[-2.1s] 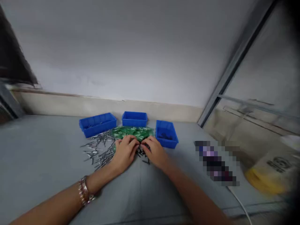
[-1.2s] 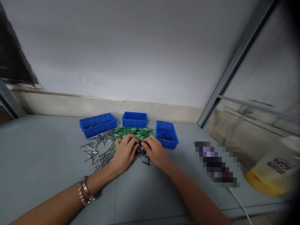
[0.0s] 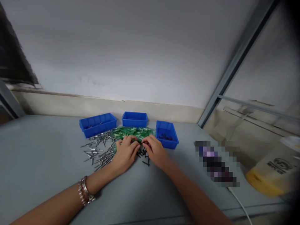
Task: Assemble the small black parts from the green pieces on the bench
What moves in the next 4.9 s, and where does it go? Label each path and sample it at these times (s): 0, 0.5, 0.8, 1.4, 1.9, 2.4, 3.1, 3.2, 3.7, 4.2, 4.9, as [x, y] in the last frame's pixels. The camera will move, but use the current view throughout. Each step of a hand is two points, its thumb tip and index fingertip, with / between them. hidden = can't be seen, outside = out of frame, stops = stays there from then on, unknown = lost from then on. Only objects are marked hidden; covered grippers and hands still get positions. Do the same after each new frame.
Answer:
left hand: [138, 145]/[140, 147] [138, 145]/[139, 146] [138, 145]/[140, 142] [137, 145]/[142, 140] [138, 145]/[143, 140] [138, 146]/[142, 141] [137, 143]/[139, 137] [137, 143]/[139, 138] [139, 145]/[141, 141] [139, 147]/[143, 144] [138, 146]/[143, 142]
right hand: [145, 143]/[141, 144] [143, 143]/[142, 145] [145, 142]/[142, 145] [144, 143]/[141, 146] [144, 144]/[141, 145] [143, 144]/[141, 146] [145, 145]/[144, 144] [145, 151]/[145, 149] [145, 148]/[145, 149] [141, 149]/[140, 149] [142, 147]/[140, 149]

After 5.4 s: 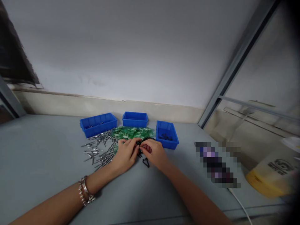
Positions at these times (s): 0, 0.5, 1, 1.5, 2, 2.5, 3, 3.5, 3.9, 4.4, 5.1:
small black plastic part: [140, 146] [140, 147] [140, 145] [141, 143] [141, 143] [160, 131] hidden hidden hidden hidden hidden
left hand: [138, 146]/[142, 141] [138, 146]/[142, 142] [138, 145]/[141, 146] [138, 143]/[139, 146] [139, 144]/[140, 147] [133, 147]/[140, 148] [135, 148]/[138, 153] [135, 148]/[139, 150] [134, 151]/[140, 148] stops
right hand: [142, 148]/[140, 149] [142, 147]/[140, 149] [142, 146]/[141, 148] [144, 142]/[142, 146] [144, 143]/[142, 145] [161, 131]/[158, 132] [142, 147]/[142, 146] [144, 146]/[142, 149] [145, 143]/[142, 146] stops

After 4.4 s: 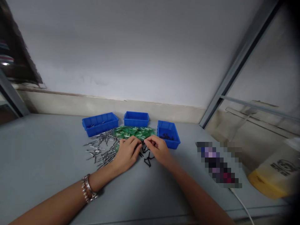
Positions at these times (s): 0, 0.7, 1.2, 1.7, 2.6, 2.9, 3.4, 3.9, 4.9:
small black plastic part: [143, 142] [143, 143] [152, 136] hidden hidden hidden hidden hidden hidden
right hand: [146, 140]/[145, 145] [145, 142]/[146, 146] [154, 136]/[152, 138] [147, 144]/[148, 145] [145, 144]/[144, 147] [146, 143]/[144, 145] stops

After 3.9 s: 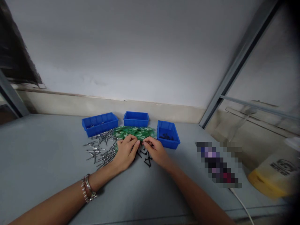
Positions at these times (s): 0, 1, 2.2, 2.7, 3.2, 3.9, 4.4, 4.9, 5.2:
left hand: [140, 142]/[141, 148] [140, 143]/[140, 150] [141, 153]/[141, 152] [141, 147]/[140, 149] [140, 144]/[139, 146] [140, 143]/[141, 146] [141, 145]/[141, 145] stops
right hand: [145, 143]/[142, 145] [144, 143]/[143, 145] [153, 138]/[150, 135] [148, 140]/[146, 143] [145, 143]/[145, 152] [146, 144]/[147, 148] stops

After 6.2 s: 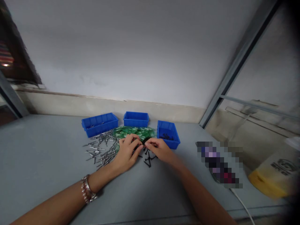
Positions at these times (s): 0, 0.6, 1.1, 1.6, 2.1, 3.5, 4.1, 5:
small black plastic part: [144, 144] [166, 131] hidden hidden hidden hidden hidden hidden
left hand: [141, 146]/[143, 146] [134, 149]/[142, 146] [135, 149]/[142, 147] [135, 149]/[141, 148] [134, 151]/[140, 147] [141, 145]/[142, 147] stops
right hand: [146, 143]/[145, 149] [167, 131]/[165, 132] [148, 150]/[144, 151] [149, 150]/[146, 153] [150, 150]/[146, 152] [144, 145]/[143, 147] [144, 144]/[145, 147] [147, 143]/[147, 147]

